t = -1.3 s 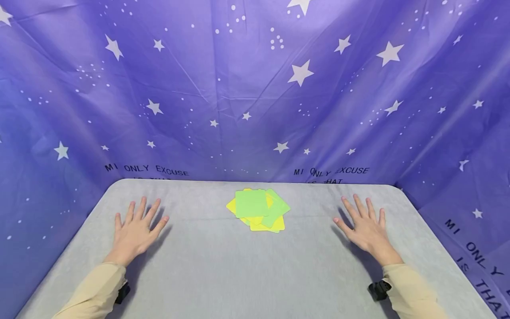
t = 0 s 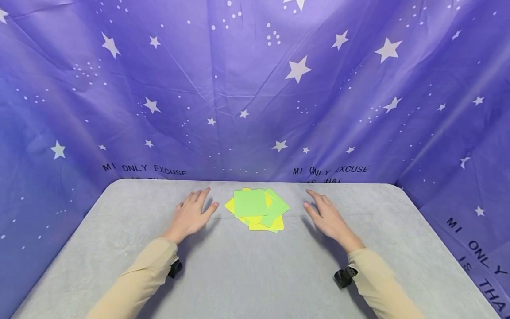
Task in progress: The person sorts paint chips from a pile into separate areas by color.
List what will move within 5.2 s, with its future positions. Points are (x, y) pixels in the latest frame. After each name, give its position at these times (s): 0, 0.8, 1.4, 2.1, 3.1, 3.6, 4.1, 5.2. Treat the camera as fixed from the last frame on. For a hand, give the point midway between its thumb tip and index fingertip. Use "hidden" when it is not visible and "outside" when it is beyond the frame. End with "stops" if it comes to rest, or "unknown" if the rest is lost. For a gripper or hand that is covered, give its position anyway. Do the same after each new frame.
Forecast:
green paint chip: (250, 203) (250, 203) (250, 201) (251, 204) (257, 213) (259, 226) (262, 243) (243, 260)
left hand: (215, 195) (240, 198) (241, 204) (241, 204) (244, 216) (245, 229) (247, 243) (226, 259)
right hand: (311, 197) (276, 199) (267, 206) (268, 208) (275, 216) (279, 226) (282, 243) (262, 261)

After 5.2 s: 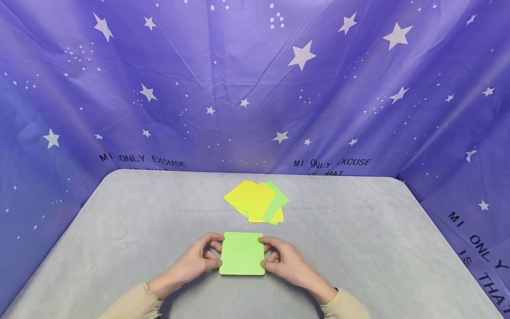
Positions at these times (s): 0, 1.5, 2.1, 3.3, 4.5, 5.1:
green paint chip: (242, 253) (196, 249) stops
left hand: (225, 252) (183, 242) (210, 232) (245, 212) (247, 207) (250, 205)
right hand: (262, 255) (220, 246) (247, 224) (269, 193) (276, 197) (281, 202)

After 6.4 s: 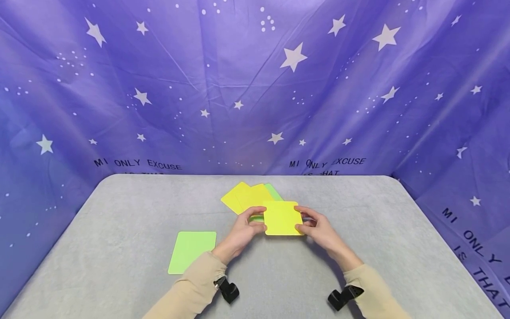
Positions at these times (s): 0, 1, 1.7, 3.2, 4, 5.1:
yellow paint chip: (283, 218) (305, 238) (315, 249) stops
left hand: (270, 220) (293, 242) (300, 249) (282, 230) (244, 211) (240, 207)
right hand: (299, 218) (322, 238) (329, 251) (310, 235) (280, 208) (276, 202)

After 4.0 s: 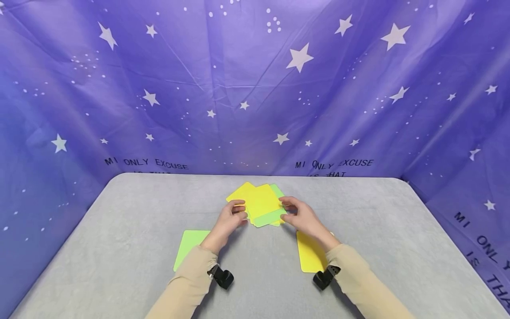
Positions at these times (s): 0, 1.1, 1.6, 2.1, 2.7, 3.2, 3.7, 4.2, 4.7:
yellow paint chip: (263, 201) (262, 201) (267, 207) (271, 212) (280, 219) (296, 226) (310, 236) (319, 246) (319, 248)
left hand: (249, 211) (245, 207) (252, 209) (257, 213) (265, 217) (281, 225) (296, 236) (306, 242) (302, 247)
right hand: (285, 208) (281, 202) (284, 207) (289, 212) (298, 220) (313, 227) (329, 237) (339, 248) (339, 249)

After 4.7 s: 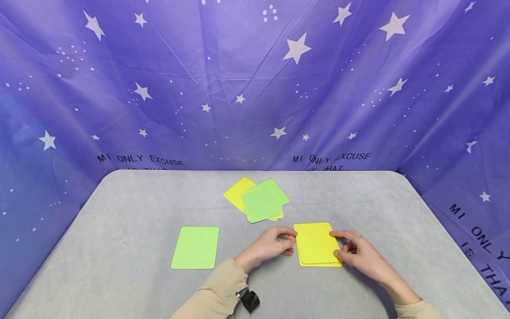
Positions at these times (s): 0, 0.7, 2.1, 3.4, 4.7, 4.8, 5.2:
green paint chip: (262, 204) (262, 204) (262, 205) (260, 210) (234, 223) (229, 225) (212, 232)
left hand: (300, 242) (287, 233) (248, 211) (245, 214) (218, 227) (214, 228) (196, 236)
right hand: (336, 244) (330, 233) (283, 209) (278, 209) (251, 223) (247, 225) (230, 233)

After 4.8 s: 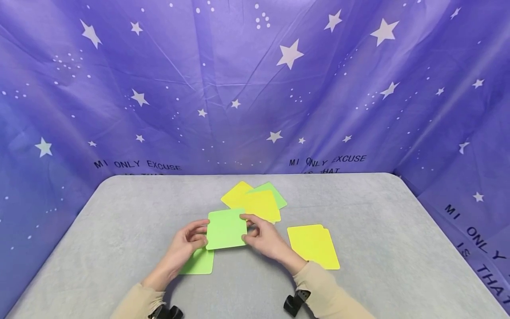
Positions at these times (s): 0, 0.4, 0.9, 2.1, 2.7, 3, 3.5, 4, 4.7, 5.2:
green paint chip: (226, 229) (209, 236) (198, 245) (196, 249) stops
left hand: (211, 232) (193, 240) (181, 248) (180, 246) (197, 241) (207, 240) (223, 237) (240, 224) (249, 213) (248, 213)
right hand: (244, 228) (227, 237) (217, 247) (223, 244) (241, 231) (251, 226) (265, 218) (275, 207) (277, 207) (280, 208)

